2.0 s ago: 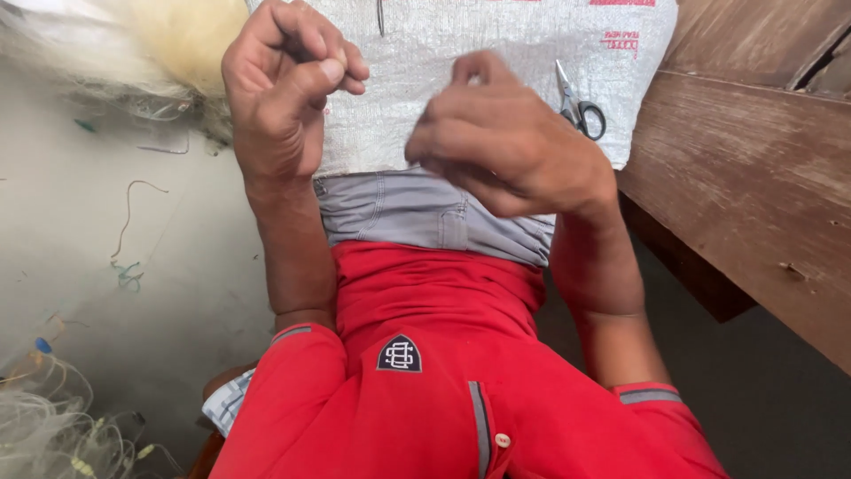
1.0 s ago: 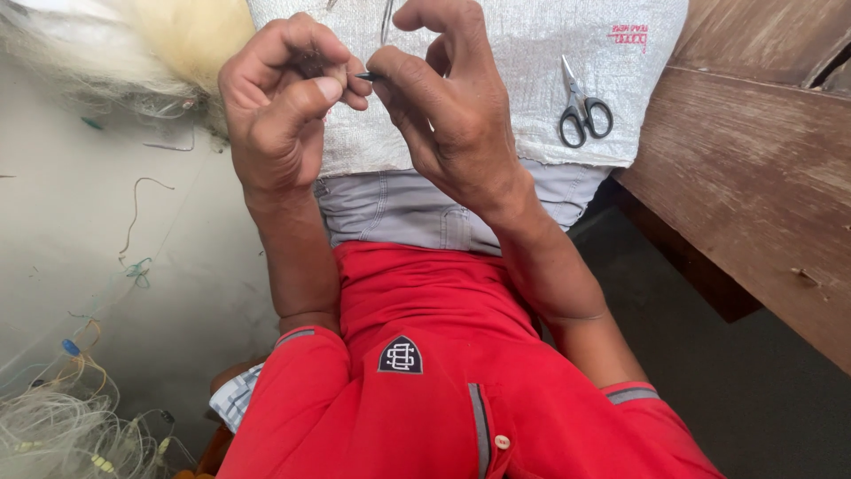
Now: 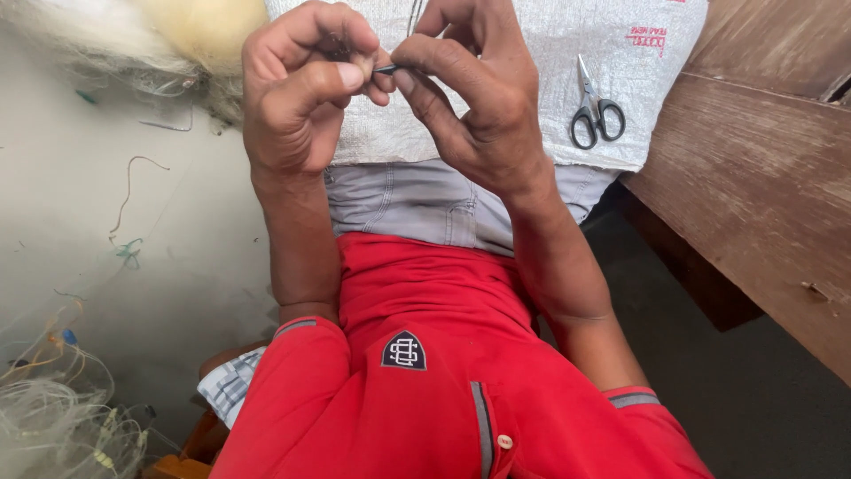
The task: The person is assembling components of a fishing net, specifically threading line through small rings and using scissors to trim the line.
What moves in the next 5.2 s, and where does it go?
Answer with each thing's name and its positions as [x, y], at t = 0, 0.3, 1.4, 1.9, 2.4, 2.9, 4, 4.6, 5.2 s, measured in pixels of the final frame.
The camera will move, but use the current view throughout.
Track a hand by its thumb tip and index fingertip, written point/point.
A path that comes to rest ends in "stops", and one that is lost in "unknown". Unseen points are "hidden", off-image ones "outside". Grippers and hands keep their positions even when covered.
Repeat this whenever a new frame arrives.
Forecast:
black netting needle: [391, 68] [392, 59] [412, 64] [422, 64] [422, 68] [407, 60] [383, 58] [411, 72] [470, 52]
clear fishing line: [366, 67] [366, 65] [369, 63] [368, 60] [372, 64] [380, 64] [404, 72] [393, 47] hidden
left hand: [355, 75]/[372, 44] [354, 81]/[371, 48] [364, 73]/[373, 41] [364, 71]/[373, 39] [370, 70]/[378, 40] [377, 66]/[385, 40] [401, 70]/[405, 44] [395, 43]/[397, 25] [349, 33]/[357, 25]
right hand: [399, 61]/[395, 59] [405, 52]/[405, 47] [410, 58]/[411, 52] [413, 57]/[413, 56] [410, 57]/[410, 61] [415, 51]/[419, 52] [418, 69]/[426, 40] [399, 67]/[406, 40] [443, 37]/[441, 25]

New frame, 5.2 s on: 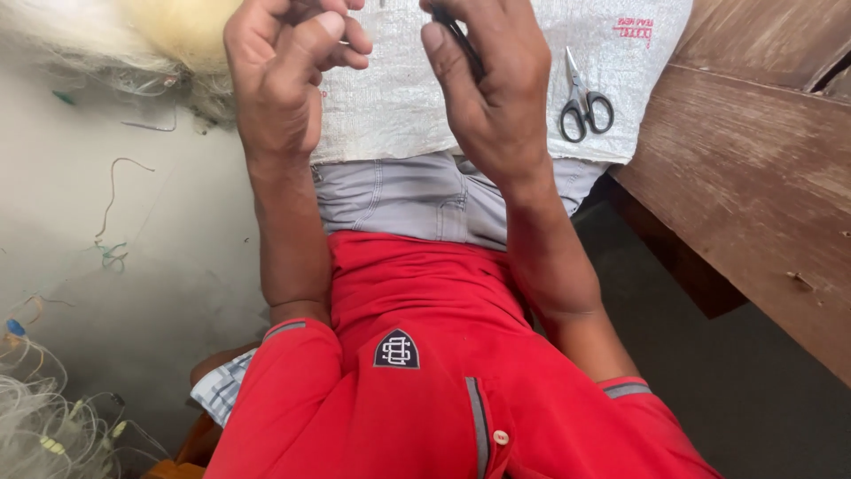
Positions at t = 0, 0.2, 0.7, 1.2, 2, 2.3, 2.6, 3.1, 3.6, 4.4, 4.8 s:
black netting needle: [459, 40] [443, 83] [438, 115] [475, 135] [493, 121] [514, 131] [523, 129] [515, 144] [530, 165] [544, 185] [448, 262]
clear fishing line: hidden hidden hidden hidden [391, 83] [405, 97] [407, 105] [393, 118] [347, 110] [345, 111] [333, 115]
left hand: [334, 22]/[342, 13] [324, 4]/[320, 22] [361, 12]/[364, 13] [309, 5]/[319, 11] [335, 35]/[335, 25] [335, 62]/[335, 48] [339, 82]/[338, 75] [324, 96]/[320, 92] [341, 116]/[334, 110] [338, 117]/[330, 115] [329, 123]/[320, 114]
right hand: [431, 24]/[428, 12] [409, 81]/[414, 71] [401, 116]/[406, 110] [437, 133]/[437, 124] [458, 124]/[455, 125] [471, 136]/[471, 139] [479, 132]/[481, 139] [474, 152]/[476, 157] [491, 176]/[490, 173] [509, 197]/[502, 187] [427, 257]/[415, 249]

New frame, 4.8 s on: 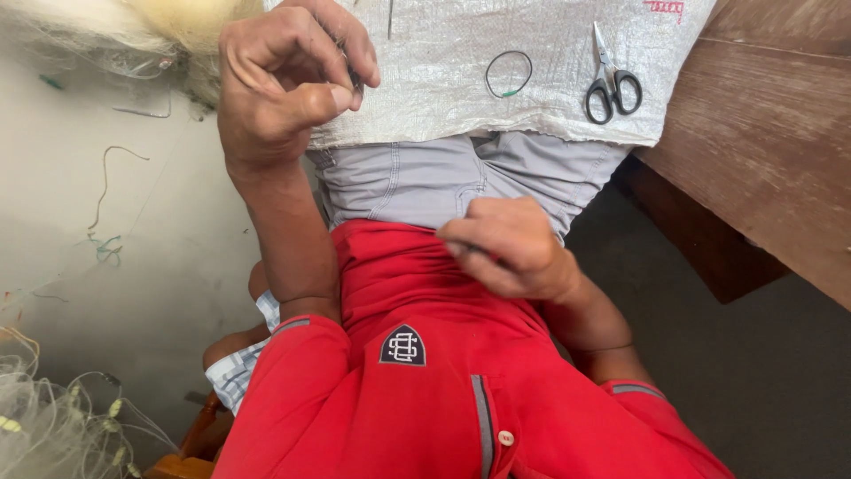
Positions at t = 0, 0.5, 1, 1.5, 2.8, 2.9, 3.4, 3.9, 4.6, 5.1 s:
black netting needle: [476, 249] [390, 267] [404, 190] [425, 68] outside outside outside outside [551, 68] [517, 63]
clear fishing line: [356, 90] [358, 113] [344, 71] [325, 15] hidden hidden [295, 31] hidden hidden hidden
left hand: [353, 98]/[343, 89] [348, 121]/[352, 118] [326, 33]/[327, 29] [319, 42]/[319, 31] [303, 20]/[300, 7] [299, 10]/[297, 3] [274, 23]/[267, 13] [312, 1]/outside outside outside
right hand: [453, 244]/[440, 236] [388, 250]/[384, 241] [464, 156]/[475, 118] [444, 75]/[433, 45] [399, 4]/outside [385, 0]/outside [435, 9]/outside [422, 1]/outside [499, 66]/[516, 56] [468, 69]/[477, 57]

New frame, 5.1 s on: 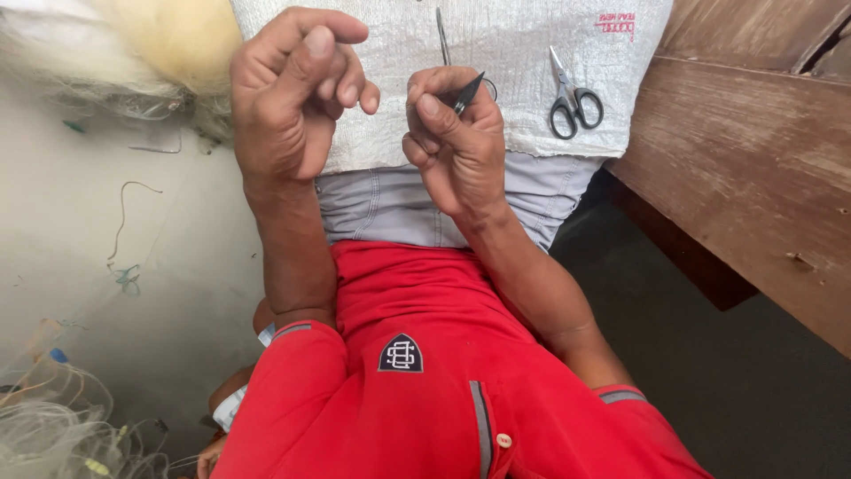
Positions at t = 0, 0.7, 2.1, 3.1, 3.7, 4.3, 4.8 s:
black netting needle: [467, 94] [476, 80] [407, 92] hidden [444, 29] [494, 70] [555, 120]
left hand: [328, 32]/[360, 35] [357, 54]/[354, 60] [354, 46]/[360, 45] [369, 51]/[374, 53] [357, 54]/[363, 57] [363, 48]/[363, 51] [363, 53]/[368, 51]
right hand: [422, 102]/[430, 91] [434, 83]/[441, 75] [427, 98]/[415, 79] [473, 21]/outside [467, 29]/[454, 18] [480, 143]/[448, 127] [527, 121]/[509, 91]

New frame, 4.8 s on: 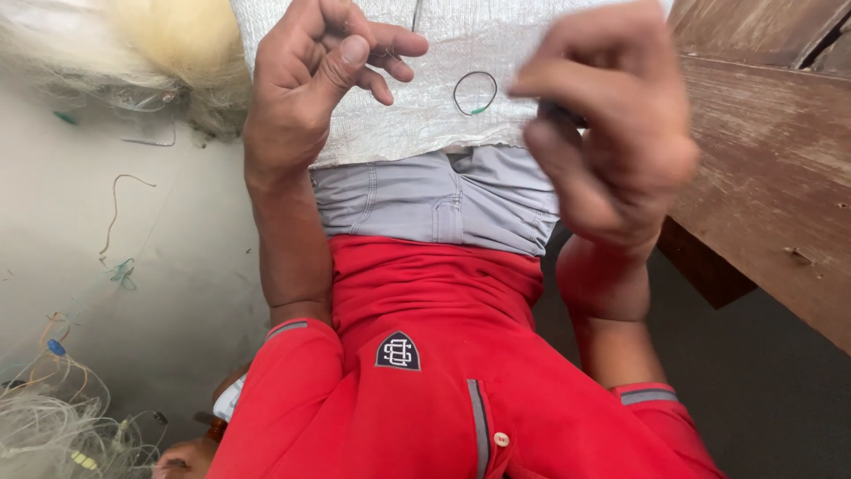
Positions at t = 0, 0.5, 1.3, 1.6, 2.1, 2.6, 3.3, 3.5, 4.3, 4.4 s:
black netting needle: [558, 112] [535, 136] [537, 191] [579, 146] [582, 154] [623, 75] hidden hidden hidden hidden
clear fishing line: [371, 48] [374, 50] [363, 53] [359, 58] [367, 59] [449, 78] [368, 59] [367, 58] [356, 58] [354, 58]
left hand: [362, 41]/[367, 40] [363, 44]/[368, 48] [350, 43]/[358, 51] [346, 50]/[350, 56] [354, 54]/[356, 60] [350, 59]/[352, 68] [359, 59]/[363, 70] [359, 60]/[363, 71] [332, 49]/[336, 63] [332, 48]/[335, 63]
right hand: [530, 113]/[512, 82] [483, 143]/[470, 151] [506, 204]/[488, 199] [550, 167]/[529, 155] [554, 167]/[530, 166] [578, 104]/[569, 100] [564, 22]/[583, 66] [564, 11]/[560, 29] [417, 40]/[481, 45] [441, 5]/[482, 30]

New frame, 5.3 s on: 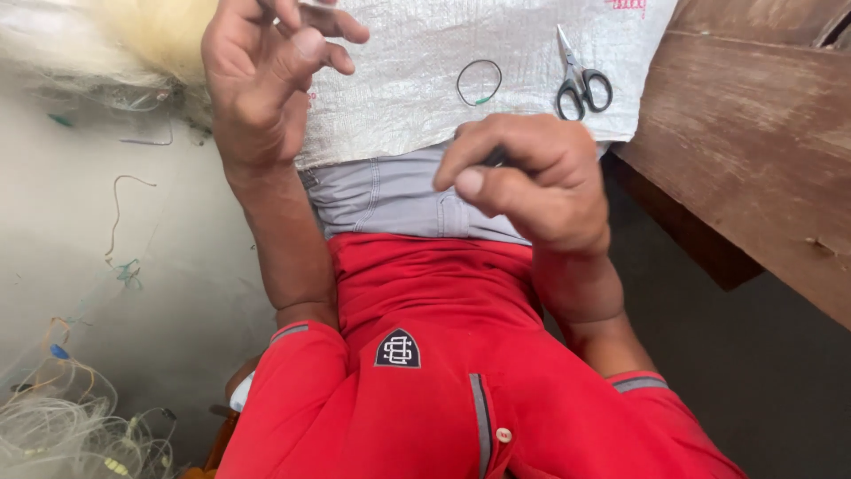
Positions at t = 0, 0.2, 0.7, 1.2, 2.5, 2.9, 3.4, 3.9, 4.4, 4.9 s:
black netting needle: [495, 157] [461, 192] [469, 205] [336, 250] [388, 92] [376, 105] [351, 135] [550, 86] [381, 71] [367, 94]
clear fishing line: [327, 48] [358, 60] [344, 72] [349, 80] [351, 101] [350, 108] [350, 112] [340, 95] [338, 103] [342, 107]
left hand: [319, 38]/[299, 29] [354, 57]/[288, 37] [339, 69]/[290, 46] [341, 77]/[325, 58] [344, 101]/[320, 87] [342, 100]/[319, 85] [346, 108]/[324, 92] [329, 86]/[307, 75] [327, 104]/[304, 82] [328, 105]/[311, 83]
right hand: [457, 179]/[441, 183] [427, 206]/[409, 210] [435, 218]/[417, 217] [337, 247]/[315, 235] [414, 79]/[405, 78] [399, 96]/[390, 87] [341, 165]/[325, 164] [552, 99]/[550, 79] [391, 54]/[368, 75] [373, 79]/[375, 81]

